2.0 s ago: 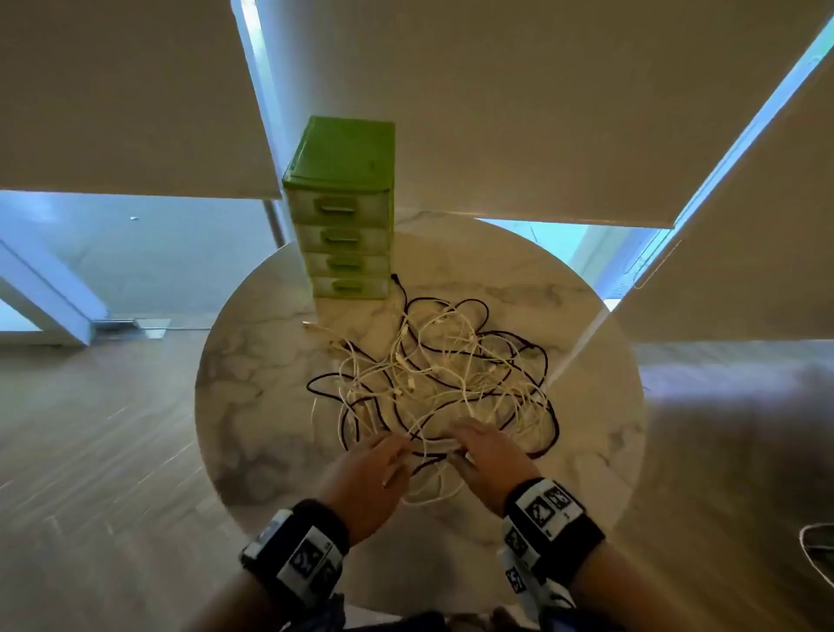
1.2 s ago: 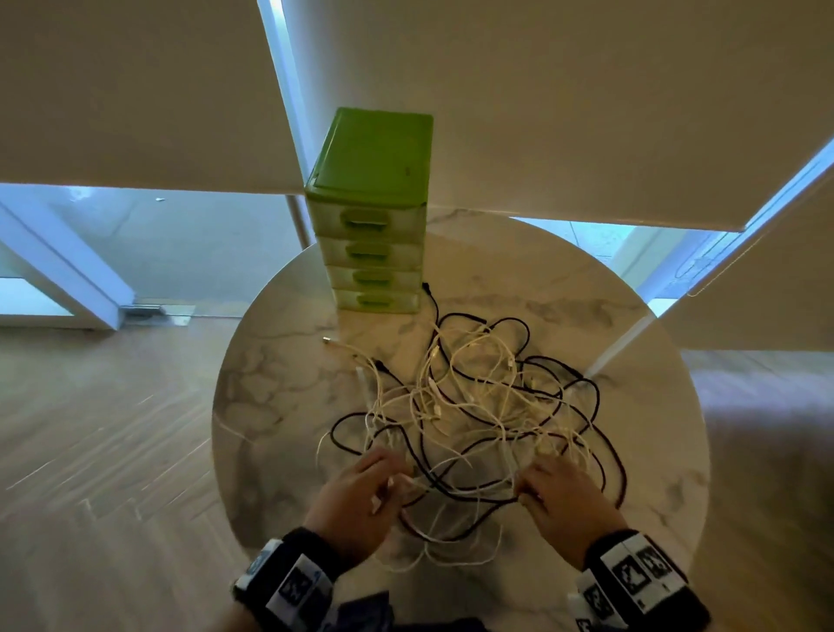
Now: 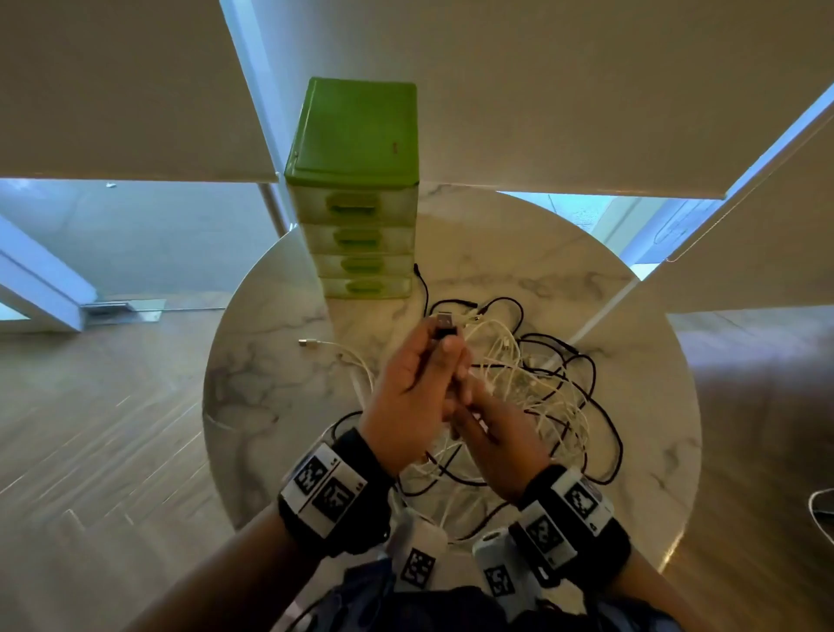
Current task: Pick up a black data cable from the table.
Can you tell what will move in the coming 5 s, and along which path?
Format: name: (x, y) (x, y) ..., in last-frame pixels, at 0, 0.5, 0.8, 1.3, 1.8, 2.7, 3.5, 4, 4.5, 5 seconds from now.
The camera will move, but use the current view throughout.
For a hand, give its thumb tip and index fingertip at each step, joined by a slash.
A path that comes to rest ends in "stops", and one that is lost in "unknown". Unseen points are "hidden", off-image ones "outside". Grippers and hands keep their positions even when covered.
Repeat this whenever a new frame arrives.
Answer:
black data cable: (447, 341) (477, 444) (491, 417) (505, 467) (536, 476) (538, 474) (460, 551) (461, 542) (479, 551) (478, 552)
left hand: (463, 335)/(473, 349) (528, 486)/(511, 463) (499, 428)/(515, 452) (571, 460)/(576, 523) (502, 462)/(500, 477) (517, 463)/(534, 463) (491, 526)/(486, 543) (447, 513)/(452, 521) (481, 551)/(520, 532) (481, 575)/(488, 544)
right hand: (447, 403)/(441, 416) (519, 452)/(498, 440) (510, 467)/(526, 430) (507, 463)/(499, 451) (507, 505)/(506, 488) (517, 451)/(521, 405) (480, 509)/(470, 498) (478, 509)/(467, 495) (494, 525)/(487, 485) (537, 496)/(507, 504)

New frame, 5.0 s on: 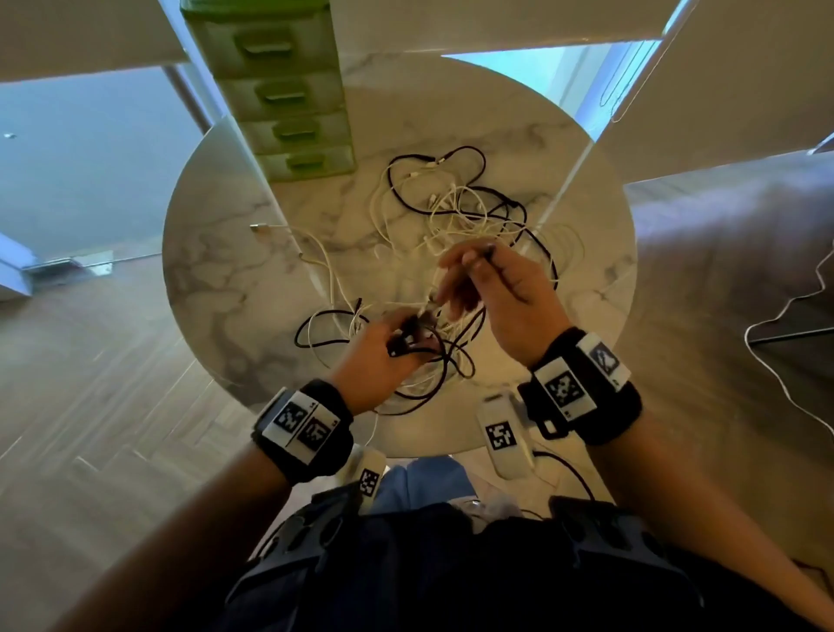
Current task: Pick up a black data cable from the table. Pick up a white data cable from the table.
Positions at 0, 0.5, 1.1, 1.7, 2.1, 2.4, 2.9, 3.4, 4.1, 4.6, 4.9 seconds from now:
black data cable: (440, 349) (443, 444) (543, 584) outside (518, 548) (510, 517) (454, 502) (376, 386) (342, 369) (356, 356) (344, 352)
white data cable: hidden hidden hidden hidden hidden hidden hidden hidden (378, 327) (375, 334) (373, 344)
left hand: (441, 352)/(442, 324) (433, 336)/(446, 361) (543, 474)/(570, 486) (601, 535)/(617, 533) (574, 511)/(571, 516) (570, 506)/(574, 528) (466, 423)/(489, 433) (392, 380)/(411, 381) (368, 353)/(365, 355) (380, 342)/(368, 339) (359, 337)/(359, 356)
right hand: (470, 254)/(445, 264) (494, 499)/(488, 501) (538, 522)/(517, 476) (513, 573)/(496, 533) (499, 533)/(496, 540) (492, 518)/(491, 521) (450, 376)/(439, 375) (397, 330)/(376, 308) (399, 303)/(382, 294) (395, 297)/(398, 286) (386, 375)/(386, 372)

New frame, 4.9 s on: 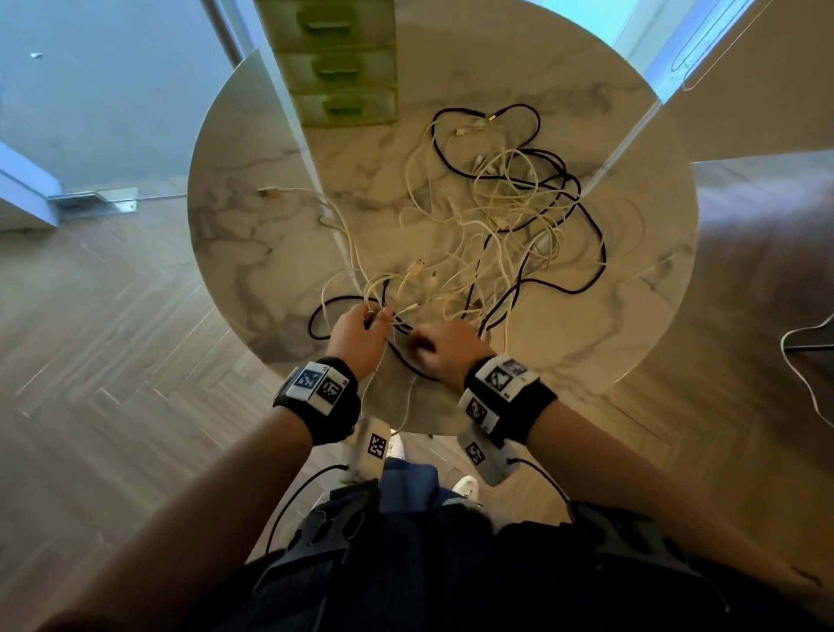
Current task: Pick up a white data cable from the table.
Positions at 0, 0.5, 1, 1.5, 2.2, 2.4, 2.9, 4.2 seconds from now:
black data cable: (370, 319) (371, 331) (377, 330) (383, 329) (372, 328) (380, 331) (371, 330) (380, 344)
white data cable: (401, 314) (401, 321) (406, 341) (427, 353) (434, 359) (437, 352) (440, 349) (413, 350)
left hand: (387, 305)/(385, 325) (393, 336)/(385, 320) (408, 350)/(402, 313) (406, 329)/(407, 323) (402, 324)/(395, 335) (415, 334)/(407, 333) (397, 333)/(391, 326) (390, 336)/(396, 331)
right hand: (413, 348)/(412, 345) (421, 364)/(423, 344) (434, 337)/(419, 318) (451, 380)/(453, 383) (463, 347)/(455, 344) (451, 349)/(446, 336) (466, 363)/(459, 358) (438, 375)/(423, 369)

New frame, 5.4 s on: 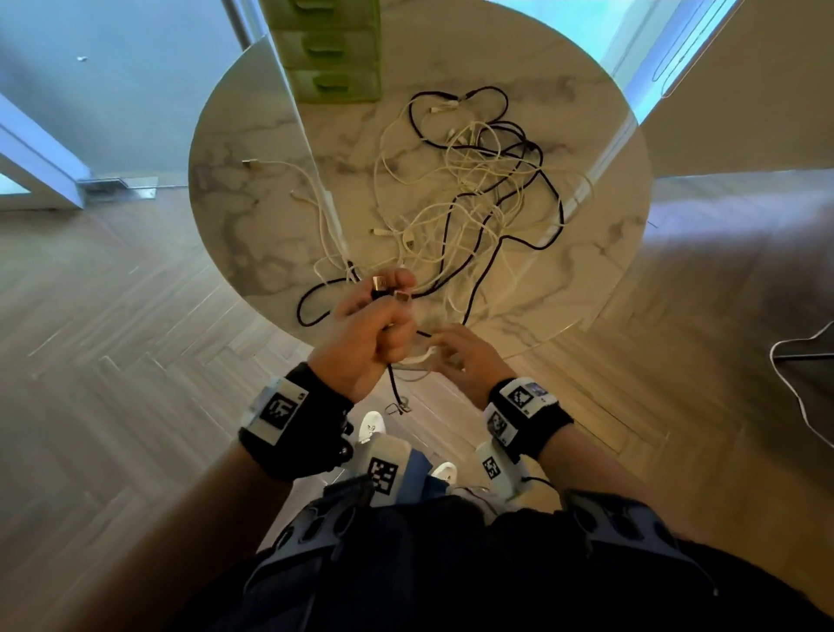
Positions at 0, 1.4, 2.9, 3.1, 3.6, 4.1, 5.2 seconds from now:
black data cable: (392, 371) (353, 352) (442, 292) (442, 295) (381, 347) (427, 311) (409, 373)
white data cable: (417, 357) (451, 330) (491, 285) (459, 336) (439, 367) (456, 329) (421, 388)
left hand: (413, 312)/(413, 286) (429, 272)/(430, 306) (491, 302)/(473, 322) (471, 316)/(473, 316) (456, 272)/(464, 313) (463, 280)/(464, 299) (430, 308)/(435, 330)
right hand: (433, 363)/(428, 348) (466, 285)/(459, 278) (474, 303)/(479, 290) (473, 304)/(468, 293) (483, 293)/(485, 300) (460, 303)/(455, 300) (404, 416)/(413, 356)

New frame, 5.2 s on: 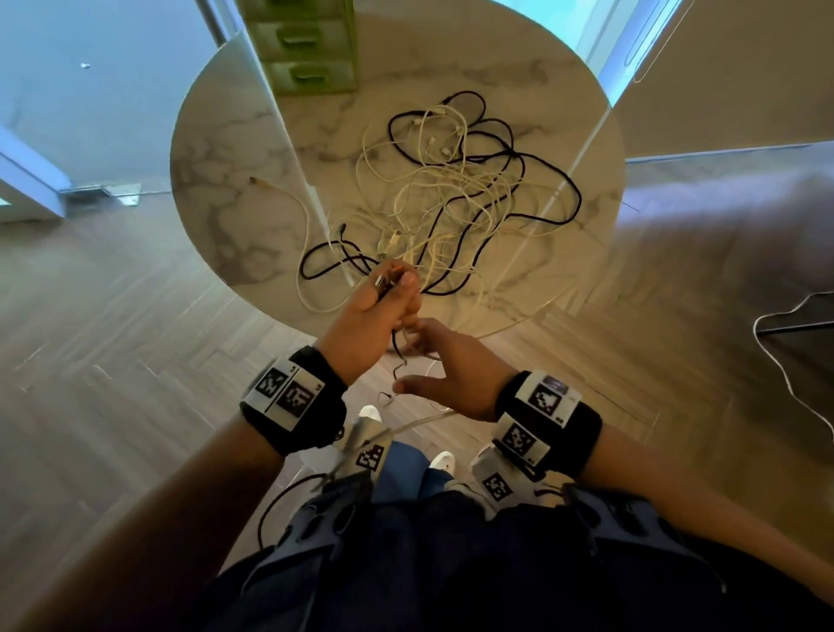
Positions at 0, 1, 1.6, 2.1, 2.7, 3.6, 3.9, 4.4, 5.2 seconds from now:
black data cable: (395, 339) (403, 313) (418, 364) (389, 337) (377, 342) (342, 262) (337, 245) (342, 273) (390, 193)
white data cable: (407, 352) (416, 338) (421, 370) (393, 336) (382, 348) (355, 258) (349, 236) (348, 170) (400, 174)
white data cable: (394, 242) (394, 242) (394, 242) (394, 242) (394, 242) (385, 249) (386, 194) (382, 182) (409, 177)
left hand: (412, 275)/(417, 295) (435, 315)/(433, 306) (409, 294)/(429, 304) (412, 353)/(412, 361) (388, 284)/(371, 294) (364, 268)/(356, 282) (356, 247)/(353, 260) (362, 177)/(364, 192) (410, 181)/(421, 186)
right hand: (393, 384)/(400, 329) (418, 348)/(408, 360) (439, 398)/(433, 401) (392, 337)/(381, 326) (390, 389)/(386, 400) (386, 251)/(376, 240) (382, 198)/(381, 195) (382, 146)/(372, 143) (388, 216)/(402, 174)

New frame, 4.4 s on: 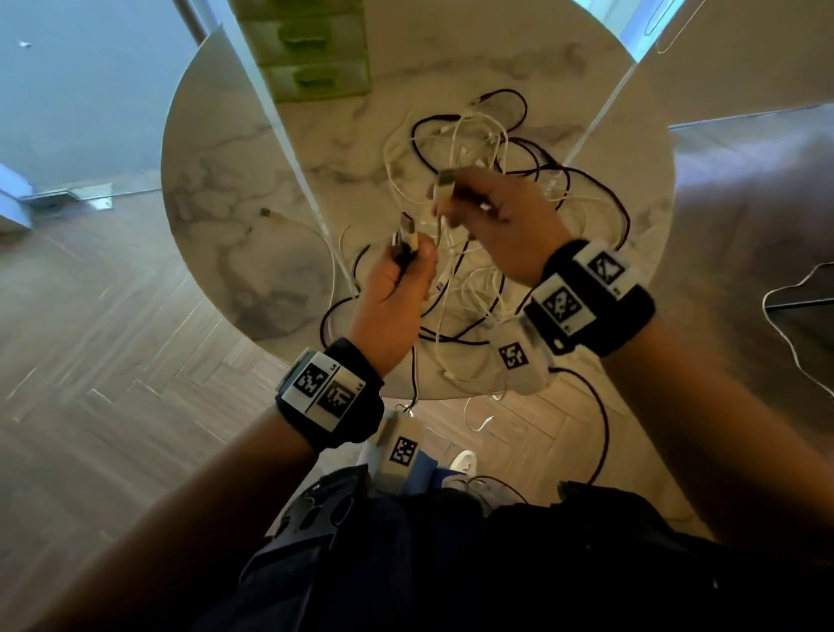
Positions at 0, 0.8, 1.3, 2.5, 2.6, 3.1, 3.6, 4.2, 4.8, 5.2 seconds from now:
black data cable: (413, 365) (463, 264) (470, 294) (476, 332) (470, 321) (445, 326) (464, 343) (446, 325) (428, 320) (421, 318)
white data cable: (410, 240) (474, 242) (483, 278) (489, 329) (482, 314) (459, 323) (473, 343) (457, 323) (439, 313) (433, 315)
white data cable: (443, 241) (485, 243) (494, 276) (499, 326) (496, 308) (510, 368) (498, 334) (499, 307) (481, 310) (491, 287)
left hand: (427, 246)/(432, 266) (487, 252)/(498, 254) (518, 270)/(498, 306) (507, 329)/(513, 316) (520, 320)/(522, 316) (496, 324)/(477, 334) (497, 340)/(498, 336) (492, 313)/(492, 325) (464, 324)/(482, 314) (452, 325)/(469, 315)
right hand: (445, 202)/(430, 195) (465, 298)/(469, 233) (443, 405)/(439, 353) (491, 310)/(469, 277) (499, 313)/(477, 266) (527, 334)/(507, 329) (524, 335)/(508, 324) (507, 313)/(492, 300) (519, 322)/(491, 304) (515, 252)/(487, 251)

